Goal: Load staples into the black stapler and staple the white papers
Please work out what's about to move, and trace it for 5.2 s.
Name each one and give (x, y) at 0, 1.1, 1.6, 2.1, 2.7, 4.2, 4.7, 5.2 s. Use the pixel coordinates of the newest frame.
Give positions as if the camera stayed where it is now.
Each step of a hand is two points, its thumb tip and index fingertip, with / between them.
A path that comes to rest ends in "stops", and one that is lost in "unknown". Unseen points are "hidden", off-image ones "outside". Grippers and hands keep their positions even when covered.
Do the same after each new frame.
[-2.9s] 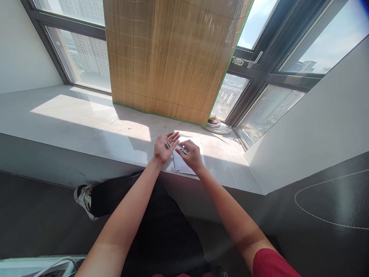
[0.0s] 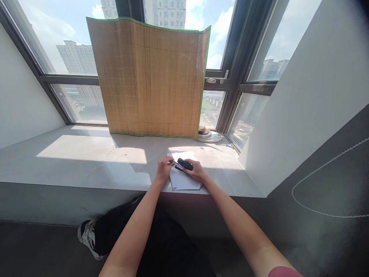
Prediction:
black stapler: (184, 165) (186, 166) (186, 165) (186, 165) (188, 168) (208, 162) (204, 161) (202, 161)
left hand: (177, 162)/(175, 159) (174, 163)/(173, 161) (177, 167)/(178, 166) (177, 168)/(178, 166) (178, 172)/(180, 165) (168, 166)/(170, 162) (192, 178)/(195, 170) (196, 180)/(197, 168)
right hand: (183, 169)/(183, 163) (186, 168)/(184, 162) (185, 169)/(184, 162) (185, 169)/(184, 161) (188, 173)/(185, 165) (206, 162)/(205, 157) (202, 163)/(200, 157) (201, 163)/(196, 157)

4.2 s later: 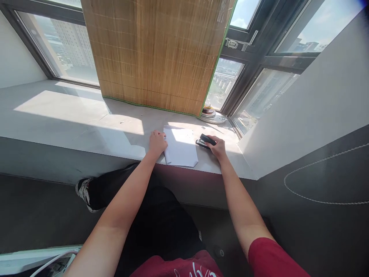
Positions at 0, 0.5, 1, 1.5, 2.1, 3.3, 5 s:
black stapler: (206, 142) (201, 141) (198, 141) (197, 140) (196, 140) (200, 138) (196, 139)
left hand: (164, 141)/(166, 137) (188, 155)/(192, 148) (192, 158)/(195, 146) (193, 159)/(194, 146) (193, 159)/(194, 147) (192, 158)/(191, 147) (176, 146)/(172, 148)
right hand: (204, 141)/(205, 136) (201, 142)/(199, 135) (200, 142)/(195, 135) (199, 140)/(195, 134) (199, 141)/(194, 135) (204, 140)/(201, 132) (194, 131)/(194, 131)

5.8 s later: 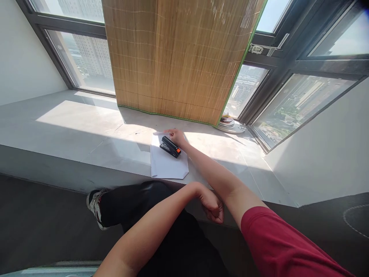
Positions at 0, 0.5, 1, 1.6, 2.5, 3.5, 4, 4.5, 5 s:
black stapler: (171, 147) (171, 147) (171, 147) (204, 154) (207, 155) (207, 160) (210, 159) (219, 159) (219, 159)
small strip of staples: (167, 133) (176, 129) stops
small strip of staples: hidden hidden hidden hidden hidden hidden (184, 147) (208, 142) (226, 138)
left hand: (210, 220)/(210, 213) (213, 200)/(203, 193) (186, 149)/(183, 149) (186, 156)/(188, 153) (188, 153)/(193, 151) unknown

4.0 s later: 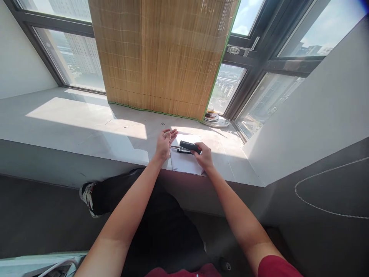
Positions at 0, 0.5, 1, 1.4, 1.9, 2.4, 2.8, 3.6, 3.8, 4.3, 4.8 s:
small strip of staples: (163, 125) (163, 125) (163, 125) (163, 125) (163, 123) (166, 130) (169, 136) hidden hidden hidden hidden
small strip of staples: (167, 138) (190, 134) (208, 131) (206, 132) hidden hidden hidden hidden hidden hidden hidden
left hand: (170, 131)/(169, 131) (178, 135)/(180, 132) (170, 131)/(172, 135) (168, 130)/(170, 136) (164, 124)/(164, 121) (165, 132)/(164, 131) (172, 131)/(171, 131) (178, 147)/(180, 147) (176, 147)/(181, 141) (176, 147)/(178, 148) (184, 152)/(185, 146)
right hand: (192, 150)/(193, 146) (177, 143)/(175, 142) (207, 132)/(206, 132) (207, 133)/(206, 133) (205, 138)/(203, 137) (203, 140)/(201, 139) (199, 138)/(197, 142) (188, 150)/(188, 147) (188, 150)/(188, 146) (189, 149)/(189, 145) (193, 152)/(191, 146)

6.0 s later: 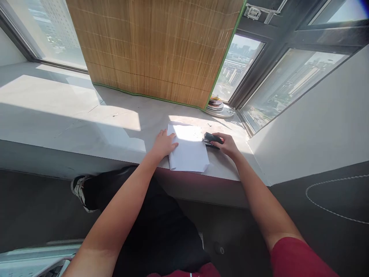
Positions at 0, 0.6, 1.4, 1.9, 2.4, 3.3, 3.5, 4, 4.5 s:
black stapler: (213, 141) (202, 137) (197, 137) (196, 137) (196, 137) (195, 136) (194, 137) (197, 134) (204, 132)
left hand: (176, 144)/(176, 137) (191, 155)/(193, 147) (194, 155)/(193, 143) stops
right hand: (210, 141)/(209, 136) (201, 140)/(197, 130) (199, 138)/(193, 130) (199, 138)/(192, 131) (199, 139)/(192, 132) (199, 139)/(192, 132) (197, 140)/(190, 134) (203, 136)/(196, 129) (206, 136)/(204, 126)

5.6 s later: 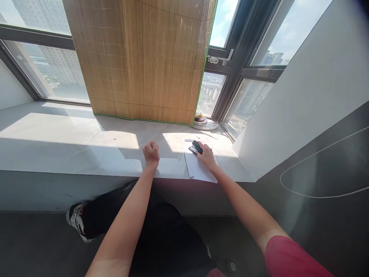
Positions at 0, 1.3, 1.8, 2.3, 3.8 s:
black stapler: (196, 148) (145, 144) (145, 144) (145, 144) (178, 148)
stack of white papers: (199, 162) (149, 157) stops
left hand: (151, 142)/(157, 150) (192, 183)/(177, 178) unknown
right hand: (196, 151)/(195, 142) (191, 142)/(189, 140) (152, 137)/(152, 135) (163, 133)/(163, 136) (180, 152)/(181, 149)

